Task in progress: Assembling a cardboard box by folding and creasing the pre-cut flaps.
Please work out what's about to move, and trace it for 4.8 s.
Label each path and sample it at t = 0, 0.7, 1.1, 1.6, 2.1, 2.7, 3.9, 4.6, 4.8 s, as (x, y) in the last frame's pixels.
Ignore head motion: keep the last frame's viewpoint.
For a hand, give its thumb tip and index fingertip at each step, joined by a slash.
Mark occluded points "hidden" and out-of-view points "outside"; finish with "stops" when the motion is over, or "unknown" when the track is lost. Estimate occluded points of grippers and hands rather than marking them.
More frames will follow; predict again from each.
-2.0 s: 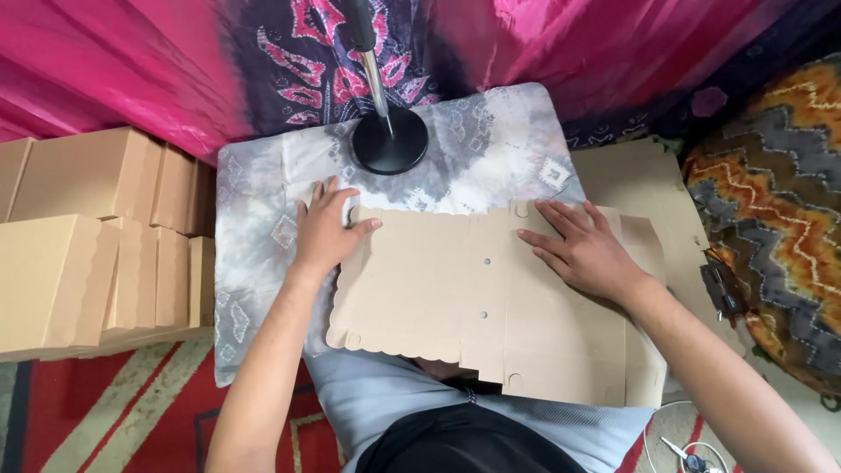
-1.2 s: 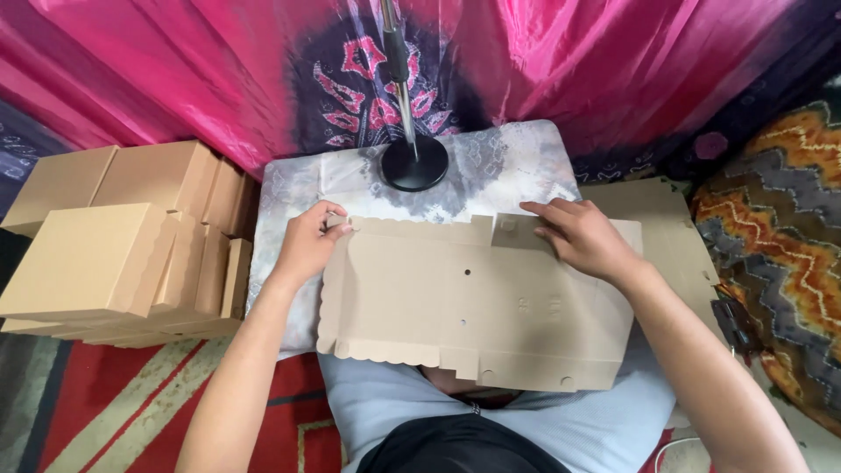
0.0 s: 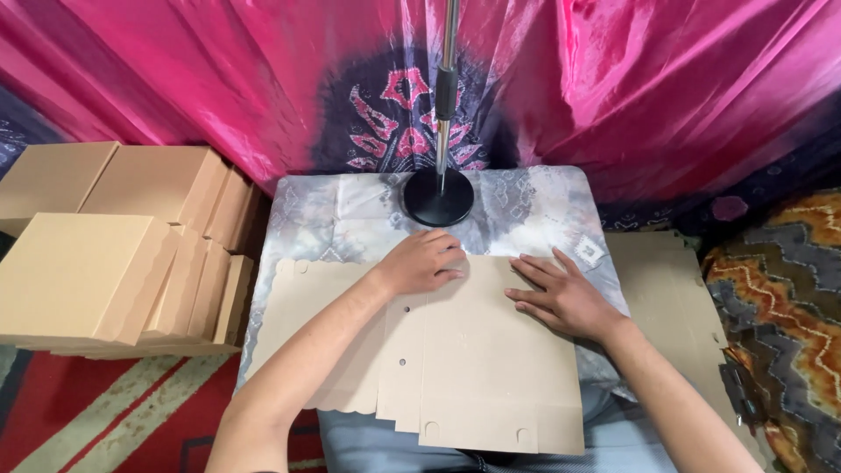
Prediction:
left hand: (463, 274)/(459, 258) (481, 283)/(476, 256) (494, 287)/(487, 254) (457, 290)/(475, 259) (483, 287)/(481, 251) (444, 284)/(460, 250) (393, 288)/(406, 239) stops
right hand: (516, 306)/(505, 296) (525, 293)/(529, 280) (526, 288)/(529, 269) (527, 286)/(530, 270) (529, 286)/(530, 271) stops

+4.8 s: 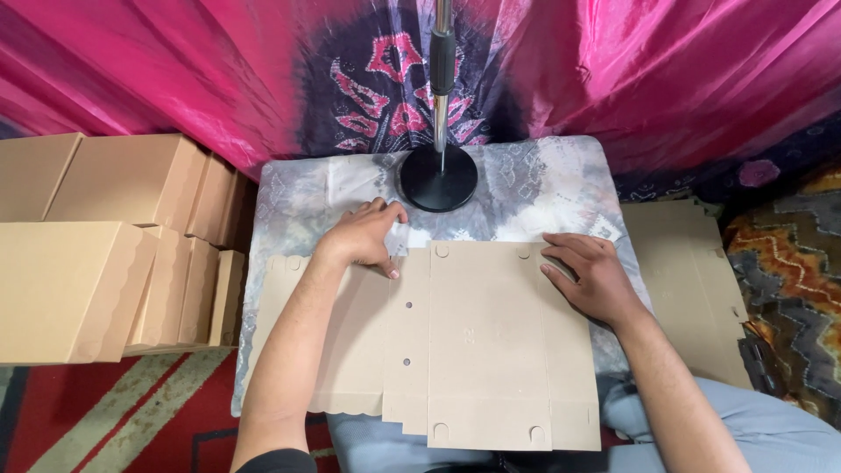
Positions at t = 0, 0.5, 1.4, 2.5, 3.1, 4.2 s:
left hand: (394, 281)/(402, 226) (393, 282)/(400, 226) (441, 277)/(407, 186) (441, 284)/(399, 197) stops
right hand: (543, 268)/(542, 255) (544, 269)/(543, 255) (544, 272)/(543, 256) (443, 278)/(453, 241) (552, 283)/(554, 244) (522, 279)/(529, 230)

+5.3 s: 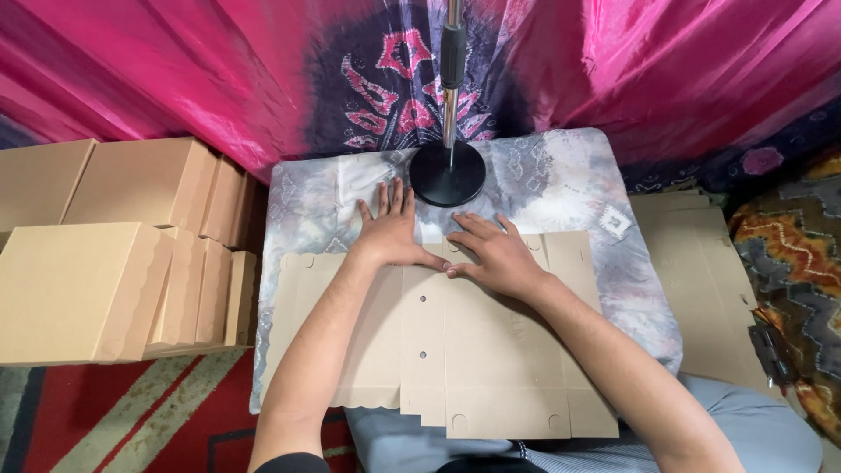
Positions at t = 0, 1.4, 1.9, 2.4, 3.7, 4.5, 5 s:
left hand: (453, 275)/(409, 192) (407, 284)/(401, 194) (406, 282)/(397, 191) (406, 282)/(397, 191) (434, 280)/(404, 193) (464, 281)/(412, 198) (467, 278)/(415, 201)
right hand: (446, 273)/(449, 237) (447, 272)/(448, 239) (444, 272)/(445, 239) (403, 273)/(407, 244) (471, 271)/(471, 228) (540, 272)/(546, 221) (576, 271)/(587, 219)

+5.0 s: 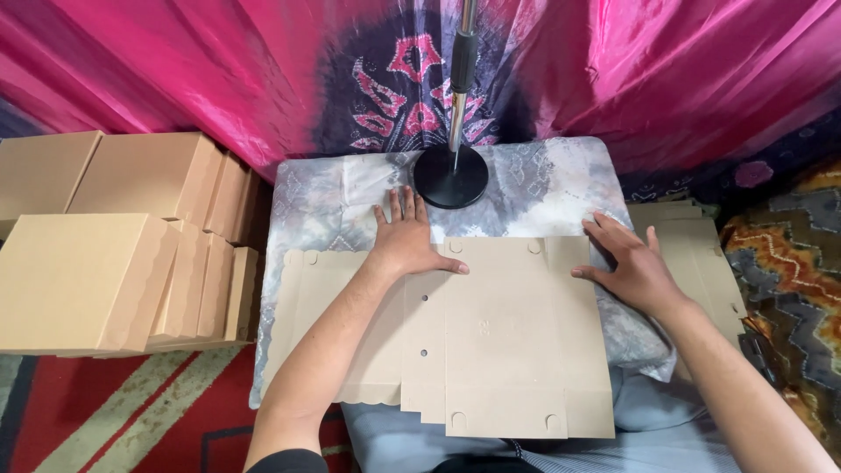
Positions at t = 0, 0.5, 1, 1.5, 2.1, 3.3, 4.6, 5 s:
flat pre-cut cardboard box blank: (440, 330) (439, 329) (440, 329) (439, 329) (438, 330) (434, 326) (393, 337) (395, 342)
left hand: (466, 276)/(416, 199) (469, 273)/(417, 192) (466, 275)/(416, 199) (466, 273)/(415, 197) (463, 273)/(415, 199) (471, 230)/(450, 224) (438, 241)/(430, 229) (508, 238)/(509, 226)
right hand: (572, 272)/(584, 222) (592, 271)/(605, 218) (527, 269)/(537, 213) (464, 268)/(469, 216) (467, 264)/(464, 232) (531, 357)/(537, 316) (486, 326)/(489, 301) (494, 312)/(495, 296)

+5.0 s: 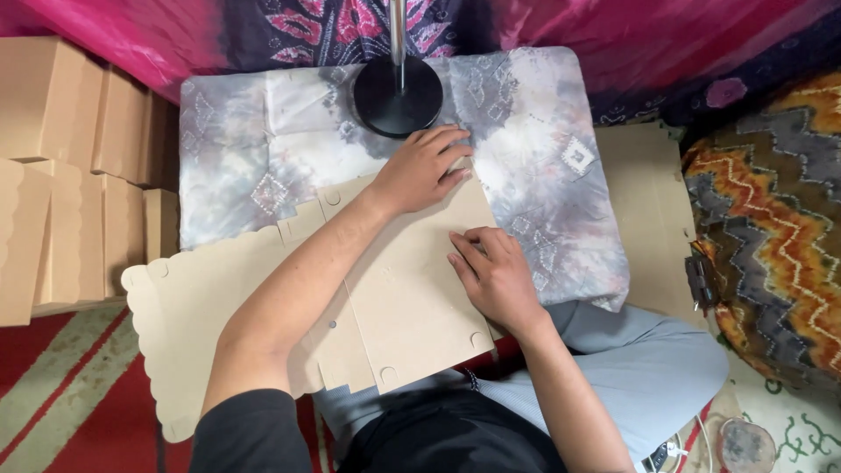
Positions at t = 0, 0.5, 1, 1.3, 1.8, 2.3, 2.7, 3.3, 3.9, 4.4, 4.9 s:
left hand: (467, 172)/(469, 157) (468, 171)/(470, 155) (467, 169)/(472, 153) (467, 170)/(472, 154) (467, 170)/(472, 154) (467, 169)/(472, 153) (469, 170)/(472, 154) (468, 174)/(473, 156) (467, 171)/(473, 154) (466, 171)/(474, 153) (452, 164)/(470, 152)
right hand: (451, 256)/(452, 238) (451, 251)/(454, 233) (446, 250)/(450, 222) (446, 252)/(451, 223) (446, 253)/(450, 225) (448, 254)/(453, 227) (448, 256)/(454, 228) (441, 242)/(450, 209) (449, 270)/(453, 235) (458, 292)/(464, 255) (430, 234)/(443, 196)

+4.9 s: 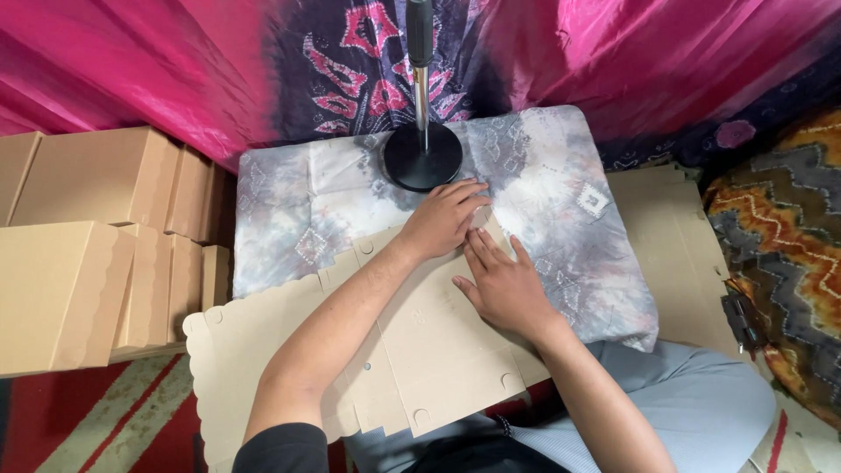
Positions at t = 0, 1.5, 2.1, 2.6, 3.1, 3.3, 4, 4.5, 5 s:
left hand: (472, 214)/(488, 203) (459, 207)/(485, 199) (458, 204)/(483, 200) (460, 205)/(483, 201) stops
right hand: (454, 279)/(466, 244) (432, 249)/(451, 213) (435, 250)/(453, 216) (437, 252)/(455, 219) (438, 252)/(455, 219) (437, 252)/(454, 218) (441, 253)/(454, 218) (438, 257)/(452, 220) (446, 253)/(450, 222)

